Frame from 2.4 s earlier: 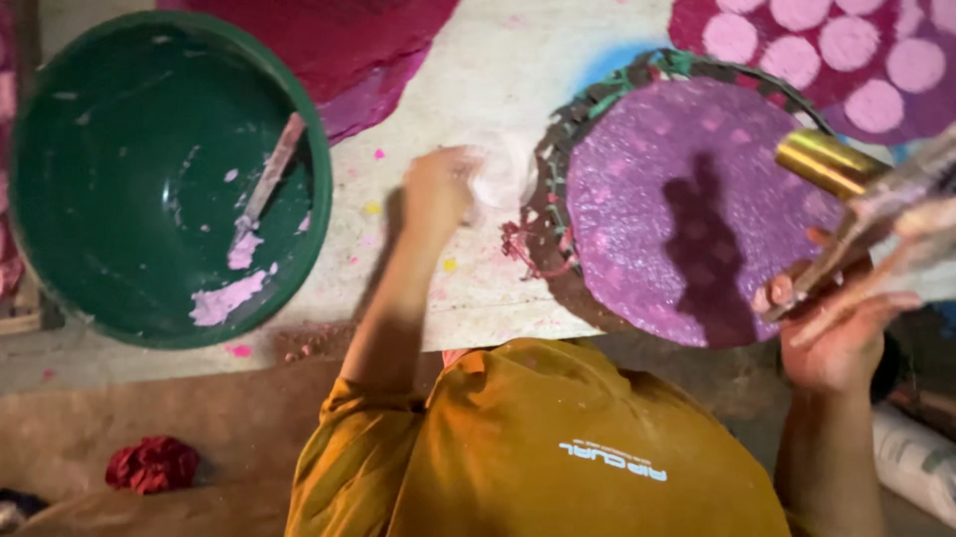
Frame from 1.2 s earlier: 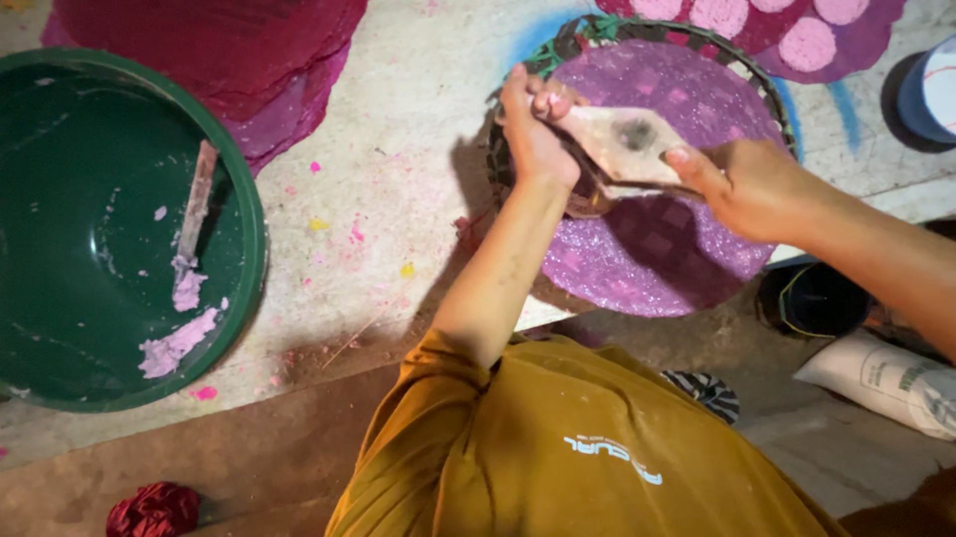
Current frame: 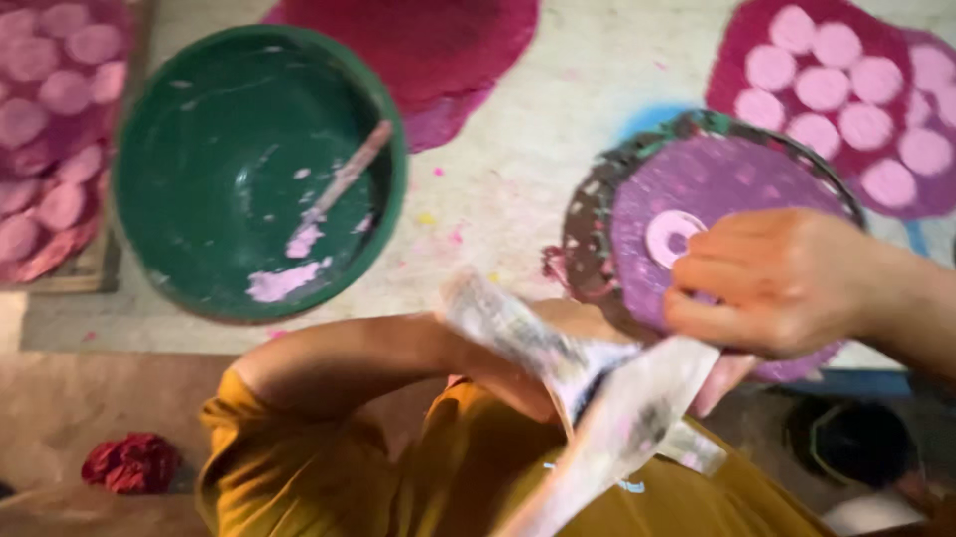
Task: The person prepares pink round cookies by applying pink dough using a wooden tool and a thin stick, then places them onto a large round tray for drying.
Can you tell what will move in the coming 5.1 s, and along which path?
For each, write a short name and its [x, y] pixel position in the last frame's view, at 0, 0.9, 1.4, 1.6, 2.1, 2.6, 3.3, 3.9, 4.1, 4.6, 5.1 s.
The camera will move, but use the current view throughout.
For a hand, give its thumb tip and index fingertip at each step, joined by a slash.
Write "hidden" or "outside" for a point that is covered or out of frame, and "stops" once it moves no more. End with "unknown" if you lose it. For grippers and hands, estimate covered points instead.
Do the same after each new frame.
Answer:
wooden press half with brass barrel: [590, 373] [349, 272] [328, 269] [333, 268] [287, 263] [242, 308] [267, 300] [270, 283] [277, 282] [195, 246] [316, 231]
wooden press half with white plunger: [635, 418] [438, 217] [404, 208] [408, 208] [328, 168] [209, 214] [237, 210] [240, 193] [249, 190] [148, 163] [350, 148]
thin dough spatula stick: [341, 182] [341, 182] [341, 182] [341, 182] [341, 182] [397, 212] [397, 262] [383, 237] [412, 240] [438, 167] [387, 211]
left hand: [575, 393]/[599, 351] [378, 318]/[396, 279] [359, 305]/[340, 281] [363, 307]/[346, 280] [324, 283]/[308, 261] [248, 258]/[195, 248] [284, 252]/[232, 240] [286, 240]/[235, 228] [284, 238]/[238, 230] [211, 215]/[168, 195] [355, 232]/[323, 194]
right hand: [672, 418]/[661, 316] [466, 166]/[444, 156] [449, 235]/[432, 265] [451, 248]/[445, 262] [397, 174]/[331, 168] [434, 201]/[424, 198] [452, 250]/[409, 237] [420, 234]/[395, 222] [439, 226]/[420, 225] [478, 171]/[463, 162] [404, 218]/[372, 202]

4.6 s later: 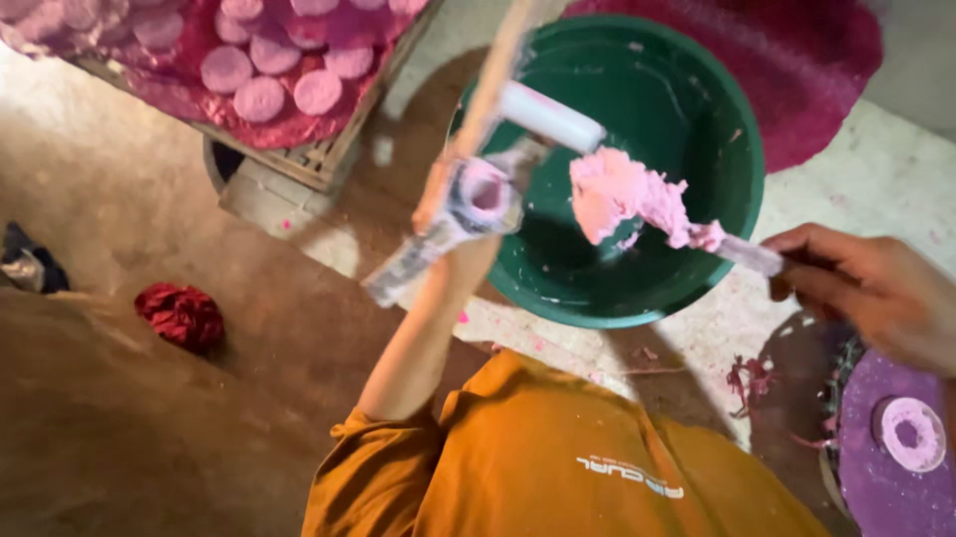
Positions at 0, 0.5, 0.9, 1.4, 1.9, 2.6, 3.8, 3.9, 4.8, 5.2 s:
wooden press half with brass barrel: [481, 197] [577, 239] [559, 242] [579, 249] [576, 241] [574, 246] [522, 172] [516, 166] [549, 188] [725, 389]
wooden press half with white plunger: [500, 101] [673, 187] [659, 195] [679, 193] [673, 181] [666, 182] [561, 65] [548, 50] [655, 68] outside
thin dough spatula stick: [714, 242] [694, 275] [716, 284] [830, 324] [832, 329] [812, 324] [597, 281] [603, 296] [609, 264] [609, 264]
left hand: [519, 179]/[489, 137] [613, 260]/[610, 211] [570, 207]/[583, 213] [585, 206]/[608, 207] [609, 258]/[615, 199] [601, 243]/[605, 186] [554, 161]/[541, 124] [550, 157]/[534, 115] [582, 243]/[593, 217] [724, 427]/[753, 384]
right hand: [772, 273]/[748, 253] [710, 288]/[676, 253] [807, 332]/[745, 269] [702, 300]/[680, 260] [691, 293]/[678, 261] [668, 276]/[652, 233] [632, 303]/[620, 253] [641, 311]/[626, 265] [663, 277]/[641, 232] outside

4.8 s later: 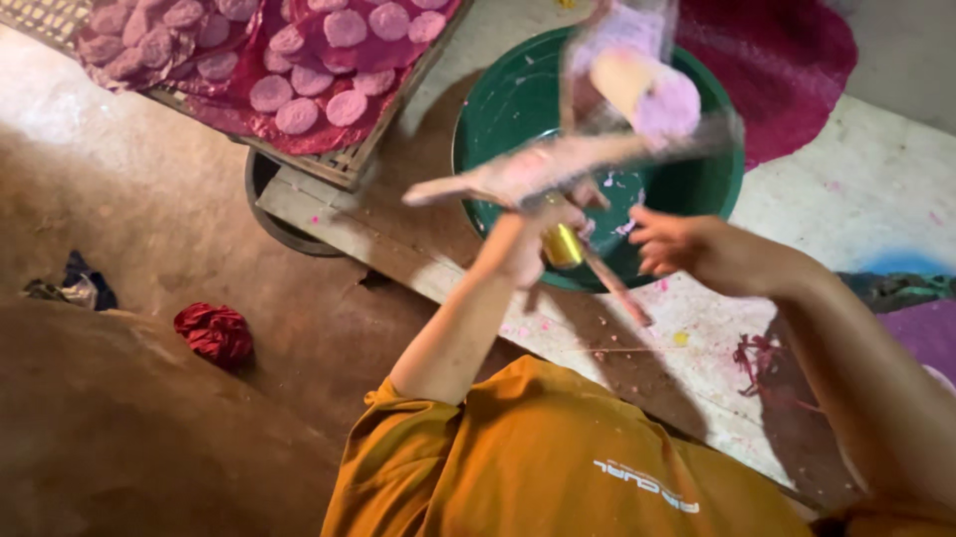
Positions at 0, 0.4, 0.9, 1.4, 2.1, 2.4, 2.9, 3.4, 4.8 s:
wooden press half with brass barrel: [538, 176] [718, 354] [814, 481] [950, 438] [915, 369] [910, 374] outside outside outside
wooden press half with white plunger: [620, 63] outside [941, 523] outside outside outside outside outside outside
small pale ring mold: [924, 382] [924, 382] [924, 382] [924, 382] [924, 382] [924, 382] [924, 382] [917, 383] [900, 339]
round woven tray with purple sheet: [911, 351] [911, 351] [911, 351] [911, 351] [911, 351] [911, 351] [911, 351] [911, 351] [954, 416]
left hand: [571, 223]/[580, 200] [718, 389]/[746, 348] outside/[862, 503] [931, 276]/outside [905, 220]/[923, 236] [890, 239]/[940, 262] [797, 386]/[841, 363] [820, 411]/[855, 322] [849, 336]/[871, 262]
right hand: [647, 248]/[627, 213] outside outside outside/[949, 477] outside outside outside outside outside

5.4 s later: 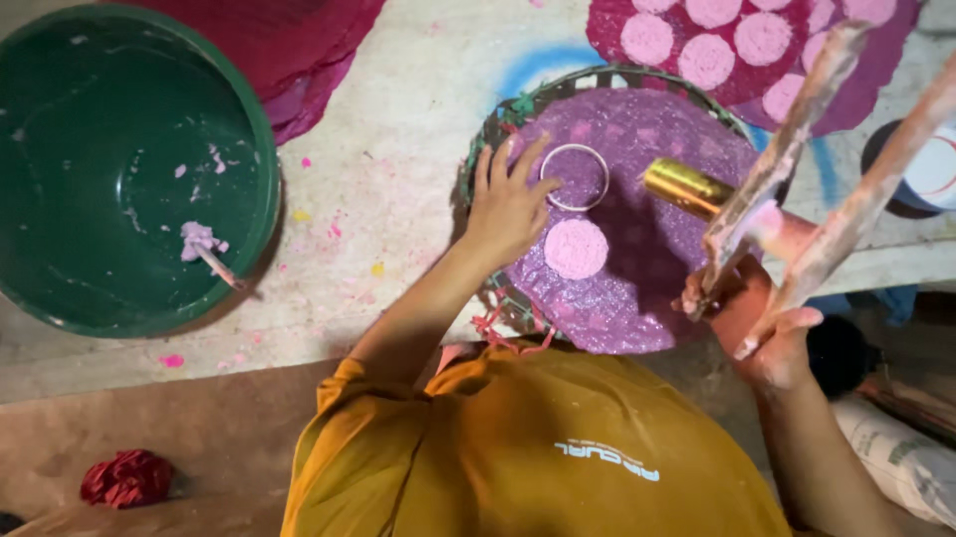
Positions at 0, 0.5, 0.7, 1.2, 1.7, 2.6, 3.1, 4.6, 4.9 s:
wooden press half with brass barrel: [735, 216] [601, 224] [586, 176] [571, 172] [550, 168] [582, 147] hidden [531, 332] [546, 336]
wooden press half with white plunger: [819, 254] [653, 185] [623, 126] [600, 129] [572, 132] [608, 119] [634, 323] [644, 304] [646, 310]
small pale ring mold: [574, 178] [540, 192] stops
round woven tray with purple sheet: [627, 212] [608, 210] stops
left hand: [540, 207]/[556, 183] [475, 82]/[553, 69] [460, 58]/[491, 63] [475, 74]/[488, 79] [446, 52]/[468, 66] [494, 33]/[517, 52] [529, 303]/[557, 262] [547, 396]/[570, 354] [554, 400]/[577, 359]
right hand: [823, 328]/[712, 266] [691, 188]/[650, 240] [659, 142]/[665, 213] [632, 145]/[659, 190] [607, 157]/[625, 206] [648, 136]/[659, 164] [690, 388]/[712, 275] [671, 441]/[642, 500] [719, 423]/[682, 475]

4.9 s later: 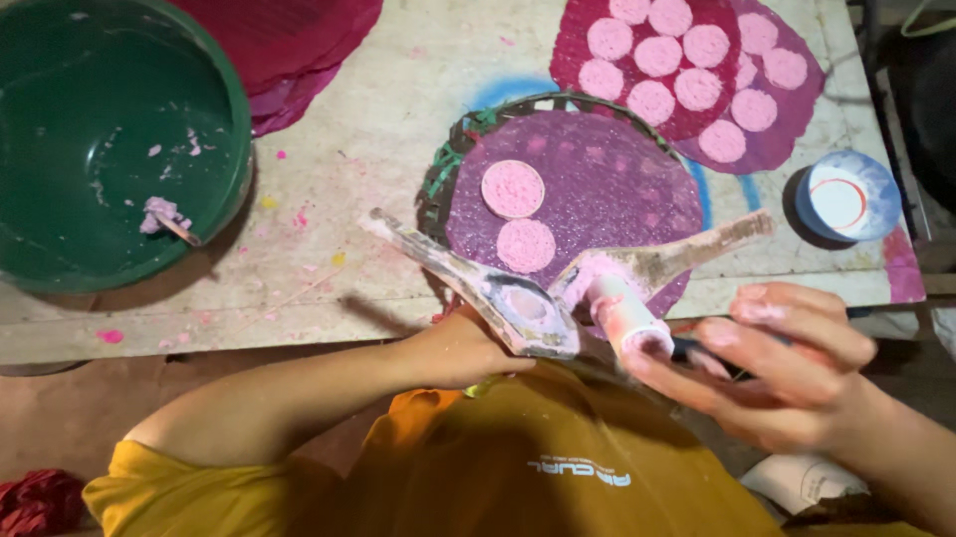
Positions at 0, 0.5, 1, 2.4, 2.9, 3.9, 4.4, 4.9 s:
wooden press half with brass barrel: [523, 310] [508, 294] [317, 293] [96, 237] [95, 221] [225, 226] [181, 221] [89, 188]
wooden press half with white plunger: [612, 286] [595, 270] [365, 209] [55, 143] [55, 120] [252, 145] [191, 125] [45, 83]
thin dough spatula stick: [173, 224] [173, 224] [173, 224] [173, 224] [346, 170] [303, 186] [290, 182] [250, 214]
left hand: [529, 368]/[550, 334] [516, 344]/[534, 322] [369, 307]/[364, 287] [55, 209]/[62, 183] [91, 190]/[23, 152] [251, 216]/[211, 160] [195, 196]/[137, 139] [112, 154]/[57, 126]
right hand: [678, 342]/[650, 373] [705, 316]/[636, 324] [508, 219]/[547, 140] [178, 211]/[115, 179] [381, 158]/[373, 171] [277, 202]/[249, 184] [272, 192]/[248, 169] [287, 217]/[252, 192]

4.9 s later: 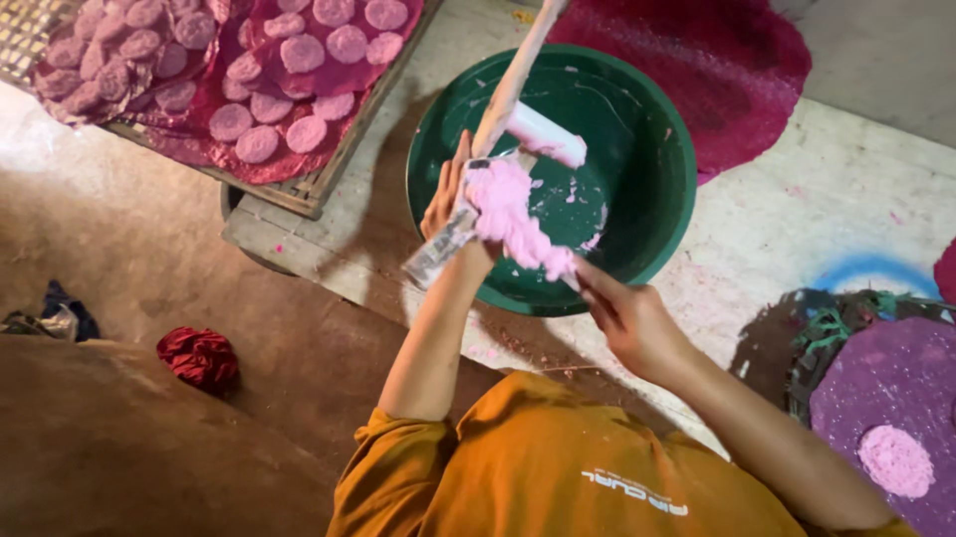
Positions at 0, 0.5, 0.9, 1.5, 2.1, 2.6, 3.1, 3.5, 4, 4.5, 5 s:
wooden press half with brass barrel: [481, 201] [488, 175] [380, 223] [524, 296] [814, 462] outside outside [893, 454] [911, 387] [909, 398] [884, 392]
wooden press half with white plunger: [511, 116] [502, 91] [410, 115] [590, 220] outside outside outside outside outside outside [941, 381]
thin dough spatula stick: [565, 272] [569, 272] [748, 274] [720, 199] [766, 207] stops
small pale ring mold: hidden hidden outside outside outside outside [855, 382] [849, 394] stops
left hand: [513, 184]/[494, 149] [508, 172]/[488, 132] [446, 229]/[448, 214] [571, 328]/[578, 286] [827, 513]/[821, 483] outside [826, 358]/[830, 343] outside [862, 244]/[884, 270] [860, 263]/[874, 284] [854, 241]/[865, 269]
right hand: [600, 294]/[586, 260] [598, 293]/[587, 264] [743, 304]/[730, 288] [718, 204]/[746, 181] outside outside outside outside/[943, 536] outside outside outside/[938, 479]

